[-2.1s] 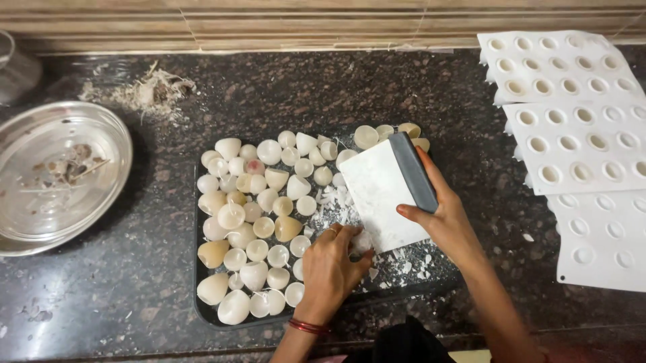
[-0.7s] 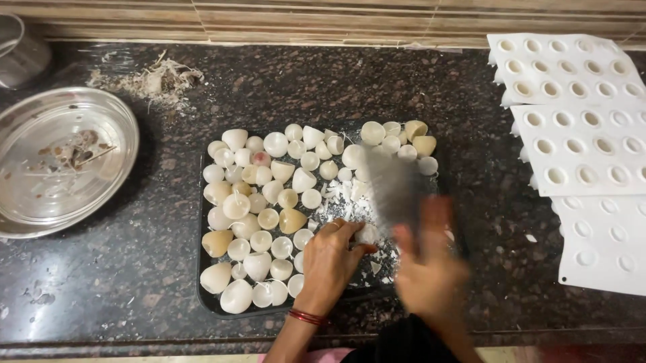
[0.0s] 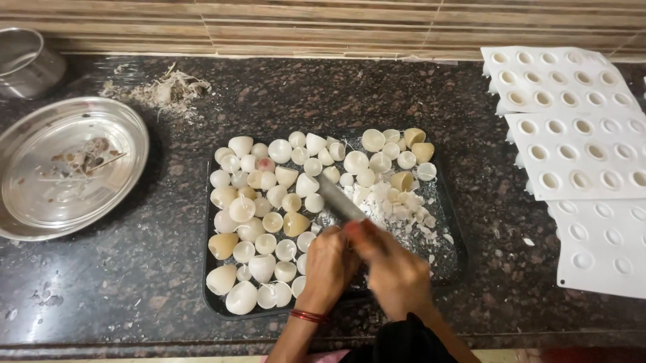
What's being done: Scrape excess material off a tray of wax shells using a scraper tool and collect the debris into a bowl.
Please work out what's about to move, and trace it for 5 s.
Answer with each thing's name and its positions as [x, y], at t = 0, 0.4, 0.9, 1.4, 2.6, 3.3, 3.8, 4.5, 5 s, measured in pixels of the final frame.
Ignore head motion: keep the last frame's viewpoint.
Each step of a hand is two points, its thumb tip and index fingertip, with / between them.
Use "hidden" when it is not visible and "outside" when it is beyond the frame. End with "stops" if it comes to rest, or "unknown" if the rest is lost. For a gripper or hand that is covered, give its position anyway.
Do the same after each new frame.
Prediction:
metal scraper with dark handle: [341, 202] [478, 176] [440, 178] [427, 189] [364, 195] [425, 200] [376, 193] [397, 195] [381, 195]
left hand: [357, 248]/[357, 245] [373, 251]/[361, 229] [373, 253]/[363, 230] [372, 252]/[360, 228] [366, 252]/[361, 239] stops
right hand: [374, 240]/[359, 224] [452, 206]/[531, 179] [431, 206]/[482, 171] [427, 215]/[477, 168] [378, 234]/[386, 188] [429, 225]/[467, 173] [386, 224]/[393, 180] [406, 221]/[423, 172] [391, 229]/[413, 175]

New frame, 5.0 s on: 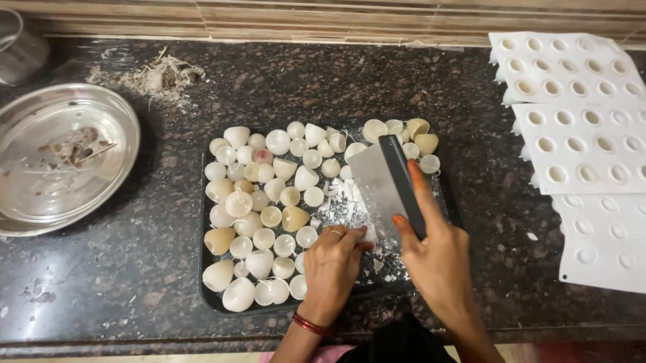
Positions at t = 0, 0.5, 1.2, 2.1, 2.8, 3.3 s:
metal scraper with dark handle: [387, 187] [371, 183] [434, 186] [458, 168] [331, 215] [420, 216]
left hand: [371, 244]/[366, 230] [369, 243]/[367, 231] [369, 244]/[365, 231] [360, 239]/[358, 225] [358, 249]/[357, 233] [372, 260]/[371, 219]
right hand: [397, 221]/[421, 166] [384, 227]/[396, 181] [438, 212]/[482, 163] [455, 203]/[533, 152] [359, 245]/[340, 226] [445, 222]/[469, 192]

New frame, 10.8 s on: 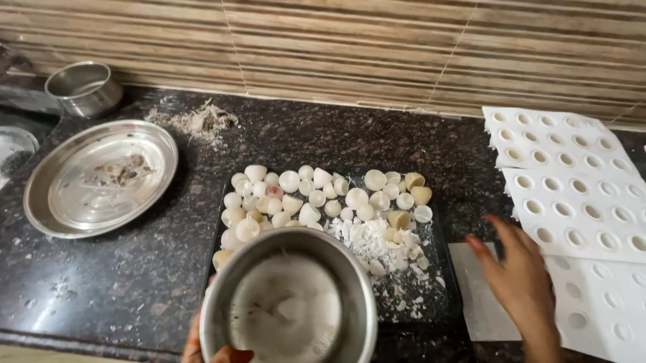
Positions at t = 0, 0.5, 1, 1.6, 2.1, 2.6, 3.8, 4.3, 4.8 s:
deep steel bowl: hidden hidden [313, 297] [317, 288] [298, 301] [264, 311] hidden hidden hidden
handful of yellowish wax shells: [416, 189] [370, 196] [365, 222] [386, 198] [303, 310] [279, 313] hidden hidden hidden
handful of chopped white wax pieces: [378, 240] [378, 240] [378, 240] [378, 240] [378, 240] [346, 236] hidden hidden hidden
right hand: [469, 238]/[489, 215] [340, 223]/[352, 191] [349, 242]/[351, 211] [381, 185]/[374, 184] [386, 240]/[380, 211] [345, 259]/[338, 236] [378, 260]/[382, 214] [317, 268]/[315, 227] [337, 272]/[330, 252]

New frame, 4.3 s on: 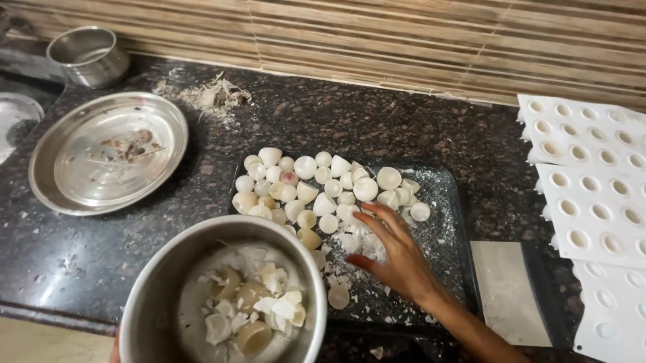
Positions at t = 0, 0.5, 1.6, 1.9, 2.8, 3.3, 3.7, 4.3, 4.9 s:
deep steel bowl: hidden hidden [278, 295] [242, 292] [255, 322] [269, 332] [291, 319] [235, 317] [220, 322]
handful of chopped white wax pieces: hidden hidden [289, 325] [258, 321] outside outside outside [252, 348] [246, 340]
right hand: [345, 265]/[353, 216] [364, 272]/[362, 247] [408, 279]/[407, 239] [396, 291]/[396, 255] [385, 310]/[399, 242] [367, 279]/[368, 261] [343, 274]/[354, 240] [411, 244]/[407, 229] [340, 314]/[324, 280]

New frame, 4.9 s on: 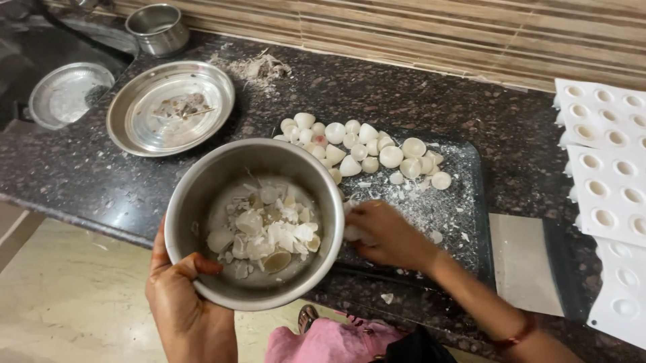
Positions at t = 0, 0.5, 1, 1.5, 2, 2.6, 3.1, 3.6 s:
deep steel bowl: [254, 224] [269, 219] [282, 222] [317, 226] [298, 226] [322, 220] [292, 204] [311, 208]
handful of chopped white wax pieces: [275, 232] [285, 230] [297, 234] [327, 237] [307, 237] [329, 232] [312, 216] [315, 225]
handful of white wax shells: [422, 162] [422, 162] [422, 162] [422, 162] [421, 160] [448, 154] [326, 192] [324, 192]
left hand: [212, 266]/[176, 207] [221, 258]/[190, 202] [233, 252]/[210, 199] [268, 251]/[251, 192] [253, 257]/[231, 198] [269, 242]/[256, 187] [255, 235]/[241, 185] [257, 229]/[245, 179]
right hand: [353, 253]/[341, 223] [376, 261]/[364, 207] [384, 179]/[378, 173] [335, 197]/[330, 165] [409, 171]/[425, 145] [431, 155]/[429, 156] [446, 136]/[446, 119] [380, 187]/[396, 149]

